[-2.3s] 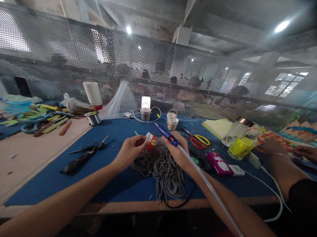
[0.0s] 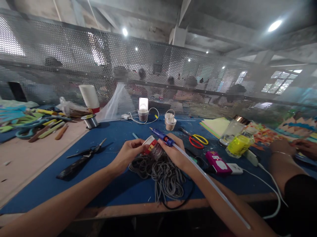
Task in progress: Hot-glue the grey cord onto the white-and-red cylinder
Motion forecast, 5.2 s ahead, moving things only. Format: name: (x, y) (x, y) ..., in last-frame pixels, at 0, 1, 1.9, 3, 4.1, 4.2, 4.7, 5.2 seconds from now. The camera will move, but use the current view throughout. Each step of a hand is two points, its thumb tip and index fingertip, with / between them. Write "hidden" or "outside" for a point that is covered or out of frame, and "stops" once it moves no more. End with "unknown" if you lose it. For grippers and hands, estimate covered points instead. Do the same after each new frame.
white-and-red cylinder wrapped with grey cord: (152, 146) (153, 145) (153, 145) (151, 143) (148, 145) (148, 144) (146, 139) (145, 135)
blue hot glue gun: (164, 138) (163, 139) (163, 139) (168, 134) (165, 137) (167, 136) (169, 134) (165, 137)
left hand: (151, 146)/(150, 148) (153, 147)/(149, 151) (152, 148)/(150, 152) (149, 143)/(149, 146) (146, 139)/(146, 146) (145, 139)/(145, 145) (142, 137)/(142, 139) (142, 138)/(140, 138)

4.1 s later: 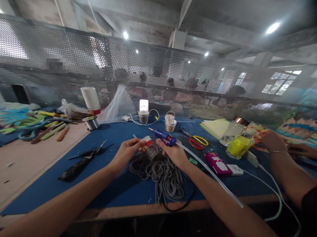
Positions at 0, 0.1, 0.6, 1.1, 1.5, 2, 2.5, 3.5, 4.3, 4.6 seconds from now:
white-and-red cylinder wrapped with grey cord: (149, 146) (148, 145) (147, 140) (145, 136) (143, 135) stops
blue hot glue gun: (165, 138) (167, 137) (169, 136) (165, 138) (159, 144) stops
left hand: (146, 140)/(147, 147) (145, 140)/(146, 146) (142, 138)/(143, 140) (143, 139)/(141, 139) stops
right hand: (158, 140)/(158, 143) (159, 140)/(160, 142) (162, 138)/(165, 144) (159, 144)/(160, 143) (155, 151)/(161, 153) (154, 150)/(163, 154) stops

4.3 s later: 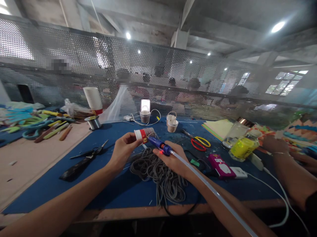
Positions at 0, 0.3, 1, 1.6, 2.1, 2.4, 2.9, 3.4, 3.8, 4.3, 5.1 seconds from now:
blue hot glue gun: (159, 145) (159, 145) (160, 145) (163, 139) (163, 140) stops
right hand: (156, 150)/(165, 155) (156, 151)/(165, 155) (156, 149)/(165, 154) (160, 145)/(164, 147) (160, 144)/(166, 148) (160, 145)/(166, 149) (159, 145)/(165, 149) (164, 145)/(165, 141) (168, 148)/(167, 140) stops

